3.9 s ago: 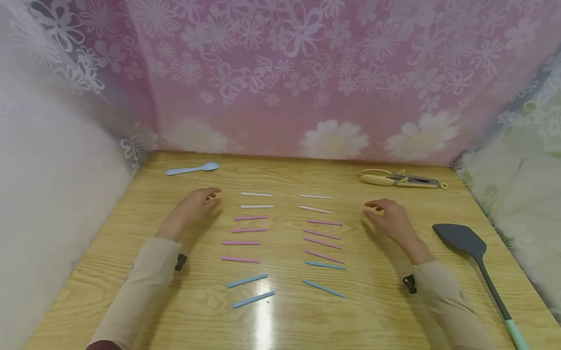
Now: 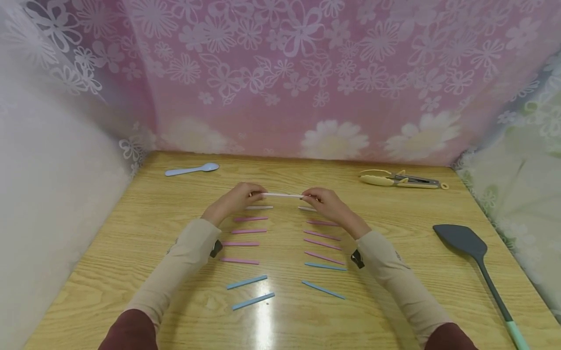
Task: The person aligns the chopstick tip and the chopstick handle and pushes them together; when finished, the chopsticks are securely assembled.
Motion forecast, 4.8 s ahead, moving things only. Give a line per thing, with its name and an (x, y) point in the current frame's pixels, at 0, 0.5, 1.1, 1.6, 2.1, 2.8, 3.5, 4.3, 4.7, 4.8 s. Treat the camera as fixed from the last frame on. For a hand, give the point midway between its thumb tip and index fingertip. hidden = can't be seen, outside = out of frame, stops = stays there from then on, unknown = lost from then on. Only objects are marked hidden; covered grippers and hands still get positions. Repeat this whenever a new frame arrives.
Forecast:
white chopstick handle: (258, 207) (258, 207) (258, 207) (258, 207) (258, 207) (258, 207) (258, 207) (264, 207) (271, 207) (271, 207)
white chopstick tip: (313, 210) (313, 210) (313, 210) (313, 210) (313, 210) (313, 210) (313, 210) (306, 209) (299, 208) (299, 208)
left hand: (272, 196) (274, 195) (274, 188) (272, 192) (271, 198) (271, 197) (261, 206) (269, 208) (275, 208) (276, 208)
right hand: (307, 198) (307, 198) (307, 190) (312, 195) (310, 200) (310, 201) (320, 209) (313, 210) (308, 209) (308, 209)

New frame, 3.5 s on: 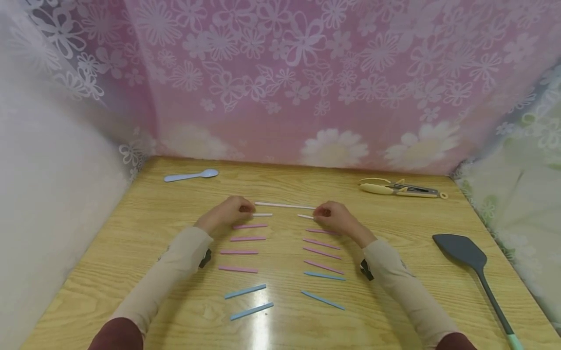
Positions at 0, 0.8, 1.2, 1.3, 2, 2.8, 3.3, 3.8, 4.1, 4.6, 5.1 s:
white chopstick handle: (258, 215) (264, 214) (271, 213) (271, 213) (273, 212) (276, 210) (277, 207) (276, 205) (274, 207) (271, 212) (270, 212)
white chopstick tip: (311, 217) (306, 216) (299, 215) (299, 215) (299, 213) (298, 210) (299, 208) (301, 207) (301, 209) (300, 214) (300, 214)
left hand: (260, 213) (269, 214) (275, 214) (276, 214) (275, 214) (279, 212) (280, 209) (277, 207) (275, 207) (269, 212) (269, 212)
right hand: (320, 216) (313, 217) (308, 216) (308, 216) (308, 214) (306, 212) (306, 210) (312, 207) (313, 211) (311, 214) (311, 215)

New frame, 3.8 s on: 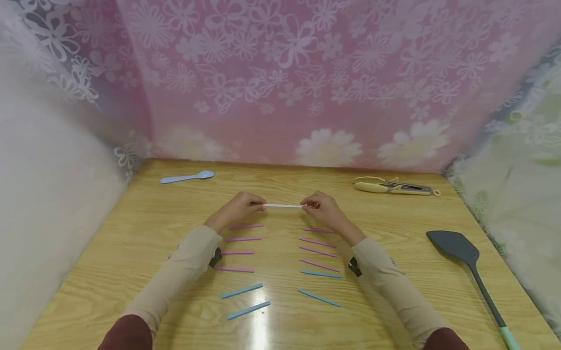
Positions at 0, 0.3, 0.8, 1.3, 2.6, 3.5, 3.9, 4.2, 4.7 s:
pink chopstick handle: (246, 227) (246, 227) (246, 227) (246, 227) (246, 227) (247, 227) (252, 227) (262, 223) (266, 223)
pink chopstick tip: (319, 230) (319, 230) (319, 230) (319, 230) (319, 230) (317, 231) (314, 231) (303, 227) (294, 224)
left hand: (272, 207) (271, 207) (265, 212) (265, 212) (263, 211) (253, 228) (258, 227) (269, 224) (272, 224)
right hand: (307, 207) (308, 210) (306, 213) (306, 214) (306, 214) (322, 232) (319, 231) (308, 227) (302, 225)

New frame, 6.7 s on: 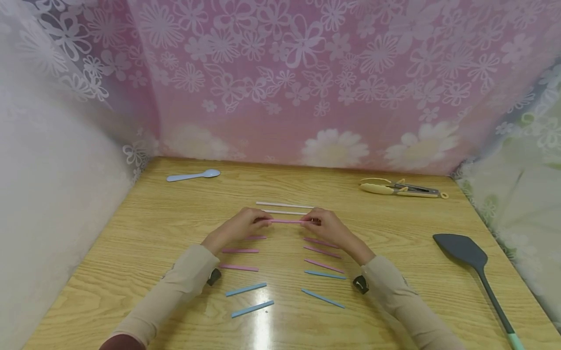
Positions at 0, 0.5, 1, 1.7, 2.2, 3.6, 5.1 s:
left hand: (278, 222) (278, 221) (278, 221) (276, 216) (270, 219) (269, 220) (255, 238)
right hand: (306, 224) (307, 223) (305, 223) (310, 218) (312, 221) (312, 223) (328, 244)

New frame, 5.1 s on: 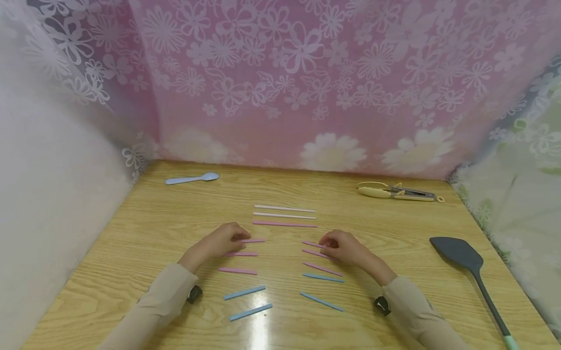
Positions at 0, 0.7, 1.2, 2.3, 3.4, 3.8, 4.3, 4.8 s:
pink chopstick handle: (249, 241) (252, 240) (266, 237) (270, 237) stops
pink chopstick tip: (318, 246) (316, 245) (304, 240) (299, 238) (297, 238) (296, 237) (297, 238) (297, 233)
left hand: (254, 241) (257, 241) (270, 239) (274, 239) stops
right hand: (326, 247) (326, 246) (314, 242) (309, 241) (307, 240) (306, 239) (306, 240) (306, 235)

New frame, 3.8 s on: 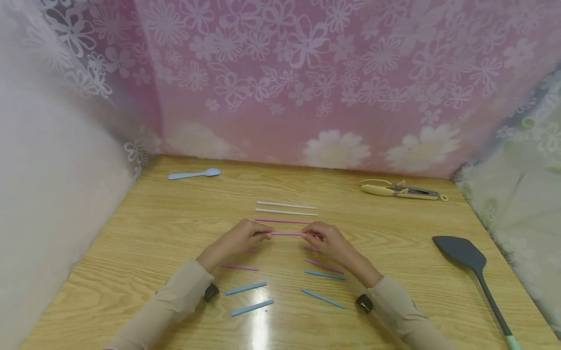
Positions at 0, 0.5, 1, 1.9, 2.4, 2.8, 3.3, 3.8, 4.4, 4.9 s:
left hand: (278, 234) (278, 236) (278, 233) (270, 229) (270, 227) (270, 228) (270, 228) (269, 227) (259, 238) (254, 248)
right hand: (308, 237) (309, 237) (309, 232) (315, 233) (313, 230) (312, 231) (313, 231) (314, 230) (323, 243) (325, 250)

